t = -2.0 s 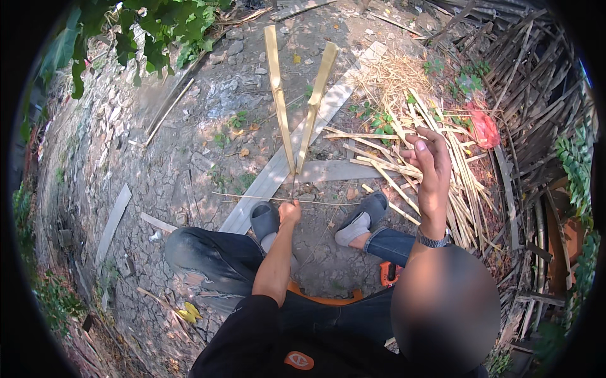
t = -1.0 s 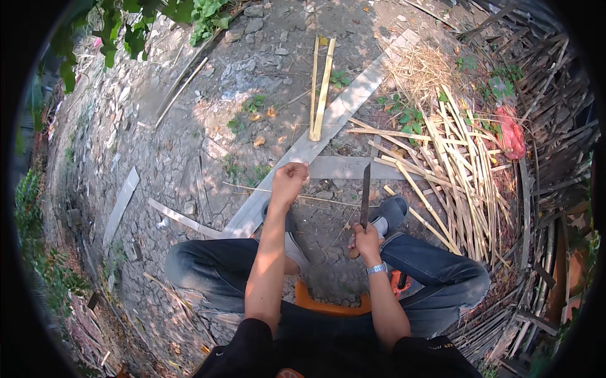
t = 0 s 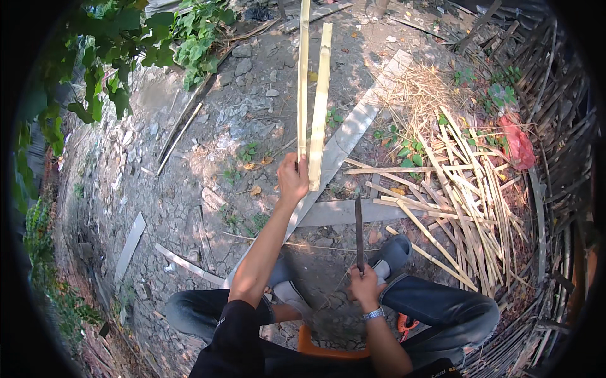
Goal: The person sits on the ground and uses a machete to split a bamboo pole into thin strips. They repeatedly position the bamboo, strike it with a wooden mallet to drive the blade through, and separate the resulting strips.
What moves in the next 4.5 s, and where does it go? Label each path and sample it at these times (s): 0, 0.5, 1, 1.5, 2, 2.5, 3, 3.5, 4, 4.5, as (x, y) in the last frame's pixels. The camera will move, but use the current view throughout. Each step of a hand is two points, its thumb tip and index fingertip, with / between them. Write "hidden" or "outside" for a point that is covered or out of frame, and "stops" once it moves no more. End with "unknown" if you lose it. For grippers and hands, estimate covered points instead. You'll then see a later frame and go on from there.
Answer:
machete: (359, 238) (380, 172) (360, 189) (358, 224) (347, 239) (432, 259) (531, 253) (534, 237) (386, 271) (398, 268)
wide bamboo strip: (303, 80) (257, 104) (273, 157) (279, 196) (273, 206) (216, 236) (129, 235) (146, 193) (256, 150) (320, 199)
narrow bamboo strip: (321, 104) (318, 128) (315, 164) (301, 216) (305, 211) (427, 249) (510, 240) (502, 246) stops
left hand: (302, 157)/(300, 161) (291, 219)/(294, 212) (299, 185)/(228, 138) (282, 189)/(289, 191) (274, 204)/(287, 205) (178, 215)/(186, 206) (111, 231)/(116, 224) (163, 207)/(170, 192) (289, 186)/(272, 167) (312, 172)/(312, 162)
right hand: (353, 267)/(353, 270) (332, 227)/(350, 215) (322, 247)/(336, 249) (326, 276)/(333, 274) (314, 283)/(330, 273) (390, 262)/(402, 243) (501, 248)/(502, 251) (512, 245)/(510, 252) (370, 304)/(376, 307) (377, 305)/(379, 302)

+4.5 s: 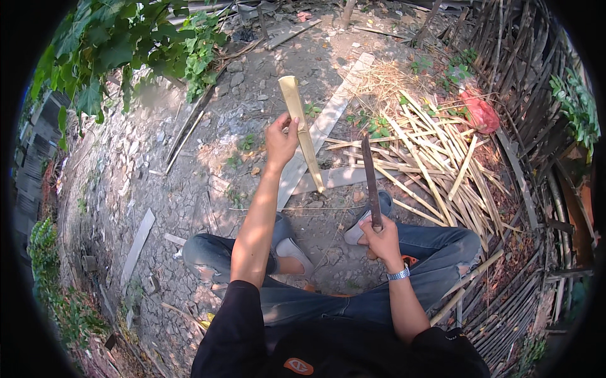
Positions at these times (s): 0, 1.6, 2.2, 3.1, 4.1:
machete: (371, 187) (305, 117) (303, 115) (295, 121) (283, 147)
wide bamboo strip: (303, 134) (302, 135) (301, 135) (311, 143) (313, 148)
left hand: (296, 117)/(296, 113) (304, 137)/(303, 130) (303, 137)/(302, 130) (306, 212)/(291, 181) (291, 201)/(297, 201)
right hand: (362, 222)/(365, 223) (316, 169)/(320, 137) (314, 169)/(319, 137) (292, 174)/(300, 143) (420, 309)/(429, 318)

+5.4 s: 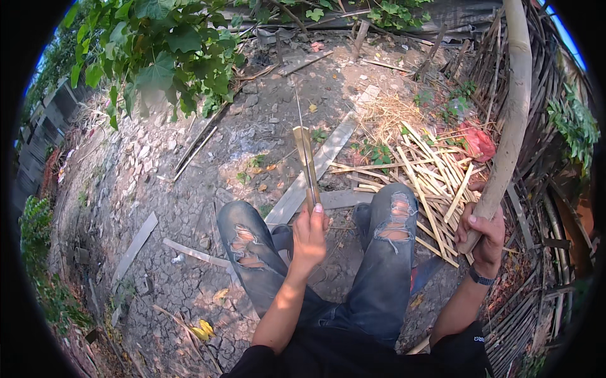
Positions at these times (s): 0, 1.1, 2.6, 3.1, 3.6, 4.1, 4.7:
machete: (306, 156) (307, 159) (308, 141) (305, 160) (307, 168) (310, 177) (310, 203)
wide bamboo strip: (306, 161) (309, 163) (323, 144) (315, 139) (305, 137) (323, 133) (311, 196)
wooden stick mallet: (511, 128) (520, 110) hidden (452, 107) (355, 193) (411, 136) (360, 163)
left hand: (324, 218)/(319, 205) (300, 208)/(306, 223) (295, 155)/(286, 176) (288, 171)/(291, 191) (293, 175)/(295, 192) (299, 185)/(301, 201) (309, 205)/(303, 215)
right hand: (469, 212)/(471, 187) (484, 110)/(488, 101) unknown

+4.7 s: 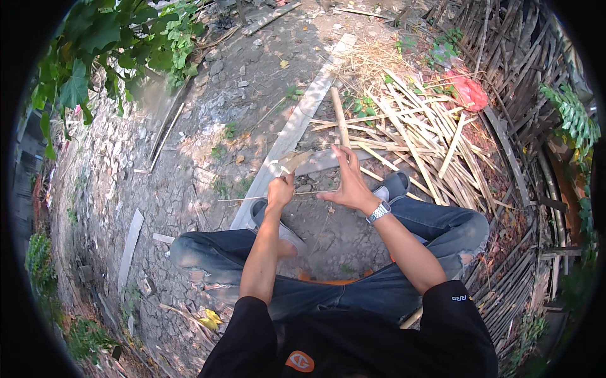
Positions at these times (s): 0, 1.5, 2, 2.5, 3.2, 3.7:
machete: (292, 170) (299, 182) (285, 170) (283, 168) (290, 167) (289, 173)
wide bamboo strip: (292, 163) (336, 135) (286, 125) (265, 112) (304, 99) (271, 104)
wooden stick mallet: (341, 123) (313, 151) (313, 151) (310, 149) (342, 109) (330, 160)
left hand: (291, 172)/(286, 183) (304, 185)/(290, 189) (283, 179)/(274, 187) (281, 177)/(273, 185) (288, 178)/(280, 183) (288, 181)/(280, 188)
right hand: (324, 191)/(338, 148) (331, 129)/(338, 128) (312, 149)/(328, 139) (308, 202)/(325, 193) (357, 167)/(359, 177) (347, 206)/(356, 216)

